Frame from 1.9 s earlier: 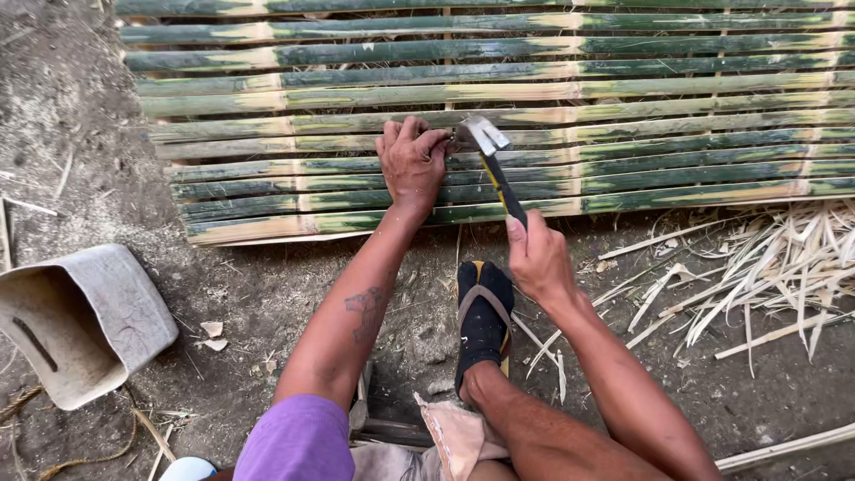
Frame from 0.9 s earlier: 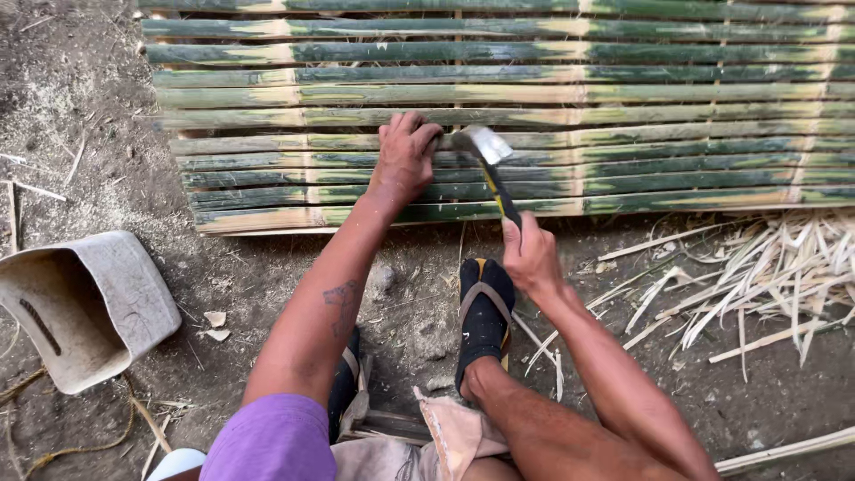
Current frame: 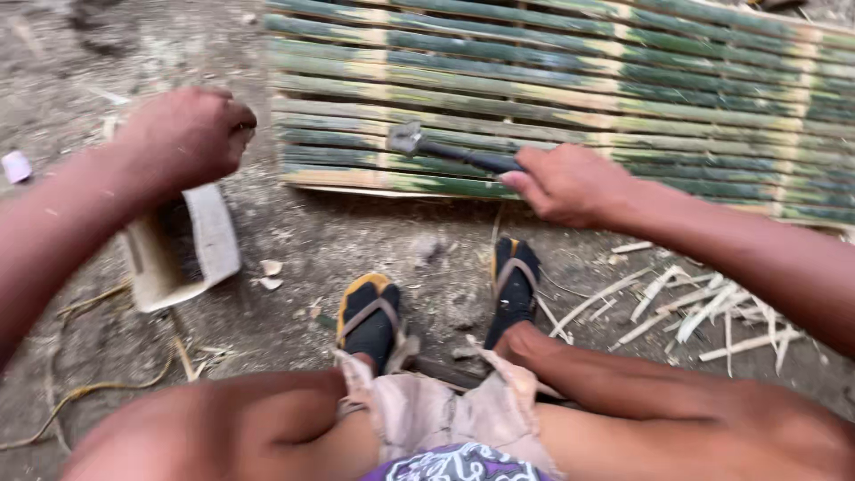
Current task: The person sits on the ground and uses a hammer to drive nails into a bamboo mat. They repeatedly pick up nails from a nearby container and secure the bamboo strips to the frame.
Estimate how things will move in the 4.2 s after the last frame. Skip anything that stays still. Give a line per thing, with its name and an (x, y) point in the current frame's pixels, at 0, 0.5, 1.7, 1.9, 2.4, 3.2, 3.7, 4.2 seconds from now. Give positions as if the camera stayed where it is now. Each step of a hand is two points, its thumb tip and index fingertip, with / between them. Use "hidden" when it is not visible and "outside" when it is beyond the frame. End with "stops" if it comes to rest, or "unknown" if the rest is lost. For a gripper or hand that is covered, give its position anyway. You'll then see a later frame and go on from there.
claw hammer with black and yellow handle: (448, 152) (187, 219) (325, 119) (312, 111) (323, 115) (287, 95) (258, 150) (297, 200)
left hand: (237, 130)/(235, 134) (196, 220)/(202, 223) (277, 99)/(273, 95) (277, 100)/(276, 95) (270, 97)/(275, 99) (137, 162)/(145, 160) (198, 209)/(192, 212) (179, 213)/(160, 211)
right hand: (508, 182)/(529, 176) (242, 255)/(265, 263) (347, 168)/(365, 187) (334, 166)/(348, 182) (351, 173)/(362, 196) (312, 151)/(330, 167) (284, 196)/(301, 200) (342, 221)/(363, 219)

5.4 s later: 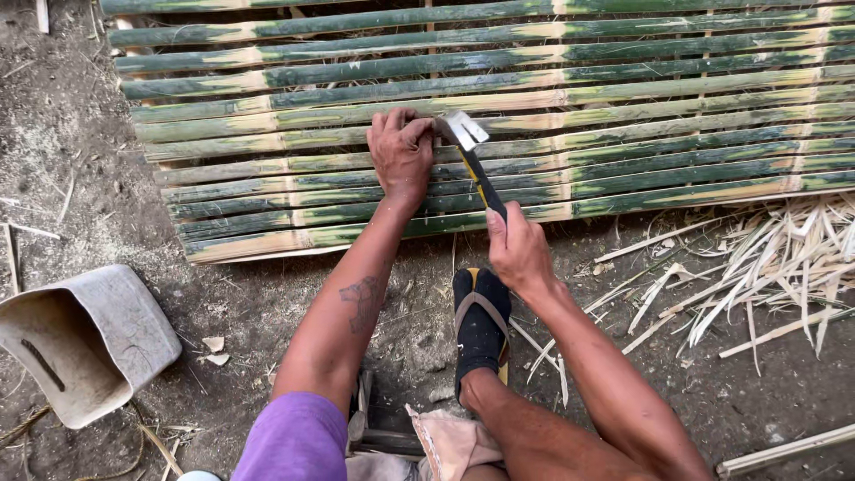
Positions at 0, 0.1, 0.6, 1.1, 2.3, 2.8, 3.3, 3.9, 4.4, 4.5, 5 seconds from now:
claw hammer with black and yellow handle: (472, 160) (478, 159) (486, 161) (549, 237) (324, 219) (127, 334) (389, 264) (469, 247) (486, 248) (483, 248) (483, 258)
left hand: (434, 130)/(434, 123) (434, 131)/(429, 123) (417, 143)/(413, 129) (417, 145)/(418, 128) (73, 237)/(78, 238) (148, 323)/(150, 322) (235, 275)/(235, 279) (402, 220)/(401, 209) (437, 217)/(433, 215) (436, 216)/(433, 214) (436, 224)/(434, 219)
right hand: (491, 216)/(496, 231) (495, 216)/(494, 232) (499, 224)/(496, 237) (503, 236)/(495, 234) (394, 252)/(432, 237) (182, 370)/(216, 364) (400, 331)/(415, 338) (464, 306)/(464, 312) (486, 307)/(478, 323) (485, 311)/(474, 324) (476, 318)/(476, 310)

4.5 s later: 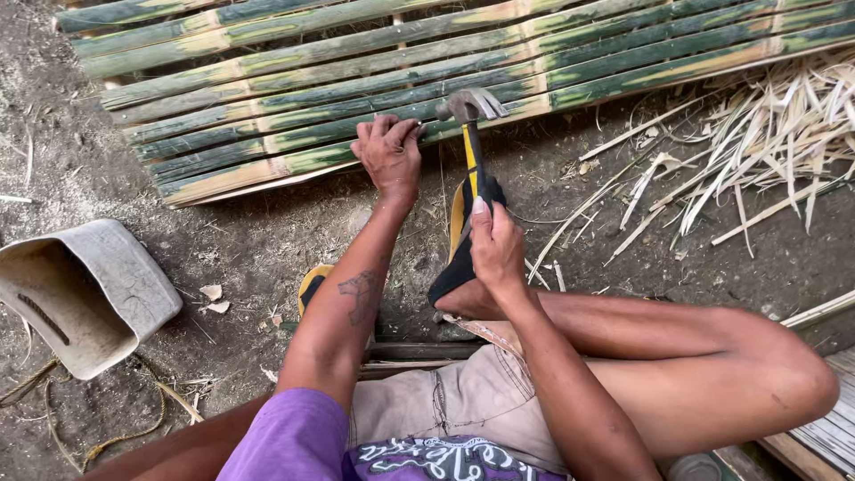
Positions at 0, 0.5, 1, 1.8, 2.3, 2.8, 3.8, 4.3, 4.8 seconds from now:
claw hammer with black and yellow handle: (472, 140) (473, 148) (484, 166) (495, 141) (448, 139) (438, 147) (139, 272) (178, 187) (99, 249)
left hand: (421, 125)/(417, 123) (421, 132)/(419, 127) (408, 148)/(394, 125) (409, 150)/(398, 130) (410, 147)/(400, 129) (407, 146)/(395, 120) (133, 270)/(124, 267) (53, 214)/(60, 205) (137, 258)/(120, 253)
right hand: (481, 203)/(473, 224) (473, 209)/(473, 207) (475, 233)/(472, 222) (473, 210)/(475, 207) (467, 204)/(474, 210) (462, 203)/(474, 211) (194, 292)/(233, 292) (222, 221)/(262, 236) (162, 276)/(201, 277)

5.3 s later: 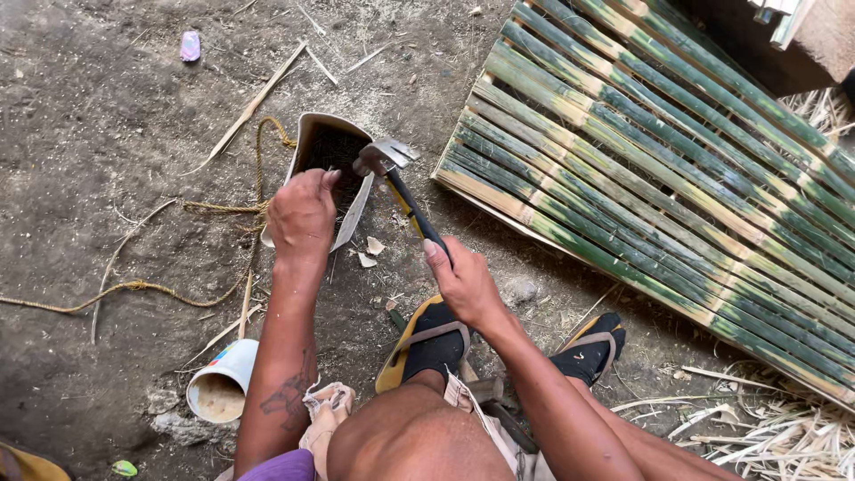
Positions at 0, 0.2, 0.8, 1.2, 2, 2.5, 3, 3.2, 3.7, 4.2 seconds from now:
claw hammer with black and yellow handle: (398, 188) (467, 147) (529, 117) (533, 126) (523, 93) (587, 74) (519, 104) (572, 81) (507, 114) (479, 216)
left hand: (330, 175)/(325, 185) (375, 128)/(372, 128) (478, 92)/(479, 86) (470, 81)/(468, 74) (475, 69)/(476, 80) (479, 65)/(471, 75) (479, 65)/(477, 74) (448, 64)/(458, 80) (351, 181)/(344, 174) (382, 151)/(372, 142)
right hand: (428, 245)/(436, 263) (483, 209)/(484, 229) (535, 179)/(533, 201) (536, 185)/(534, 202) (529, 145)/(534, 177) (552, 159)/(538, 176) (529, 152)/(536, 168) (550, 156)/(544, 164) (508, 172)/(516, 185) (517, 251)/(532, 241)

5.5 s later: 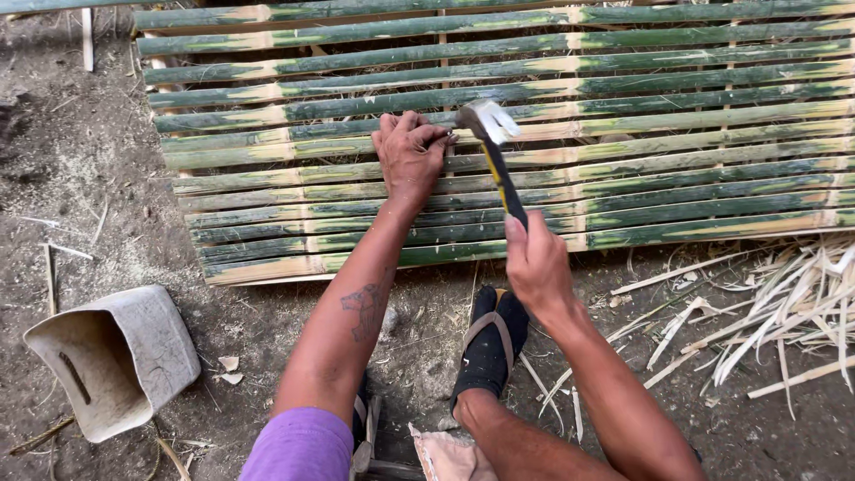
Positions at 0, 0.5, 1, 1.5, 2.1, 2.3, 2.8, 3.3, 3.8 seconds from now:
claw hammer with black and yellow handle: (494, 158) (506, 168) (563, 237) (482, 162) (494, 161) (435, 169) (126, 339) (156, 331) (194, 193)
left hand: (450, 140)/(445, 133) (436, 148)/(431, 130) (435, 152)/(428, 134) (433, 149)/(429, 131) (320, 167)/(322, 152) (171, 221)/(173, 212) (185, 324)/(188, 315) (158, 331)/(158, 333) (156, 210)/(151, 208)
right hand: (511, 223)/(511, 234) (517, 218)/(521, 231) (534, 272)/(526, 251) (501, 230)/(504, 244) (511, 218)/(518, 223) (475, 215)/(502, 218) (183, 357)/(224, 345) (200, 363)/(241, 360) (234, 247)/(267, 243)

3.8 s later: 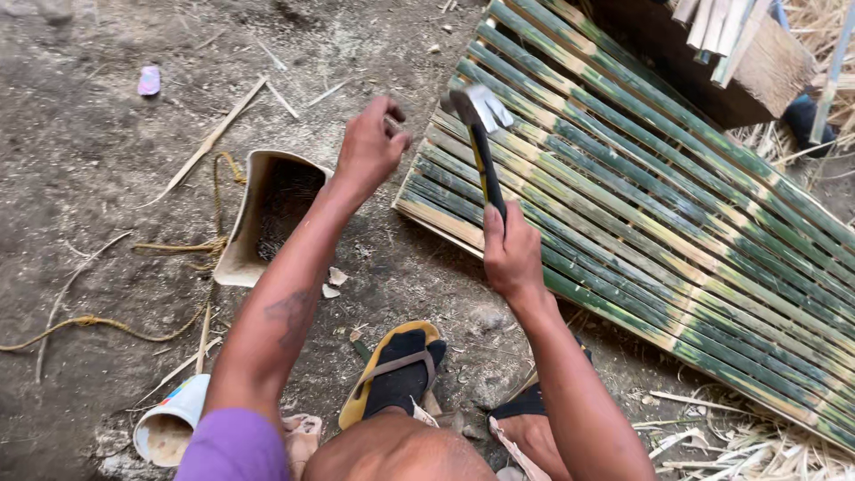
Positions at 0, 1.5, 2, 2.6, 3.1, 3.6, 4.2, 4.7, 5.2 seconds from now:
claw hammer with black and yellow handle: (481, 144) (496, 141) (561, 130) (499, 119) (496, 104) (320, 227) (519, 210) (715, 166) (730, 187)
left hand: (407, 128)/(401, 123) (438, 94)/(434, 99) (448, 89)/(439, 110) (448, 73)/(441, 96) (307, 132)/(315, 140) (305, 222)/(301, 219) (399, 182)/(401, 177) (688, 118)/(692, 112) (673, 137)/(675, 133)
right hand: (488, 205)/(493, 215) (505, 192)/(508, 211) (537, 192)/(531, 198) (509, 178)/(517, 198) (491, 171)/(490, 188) (364, 270)/(385, 273) (558, 245)/(578, 255) (701, 215)/(688, 230) (711, 225)/(693, 229)

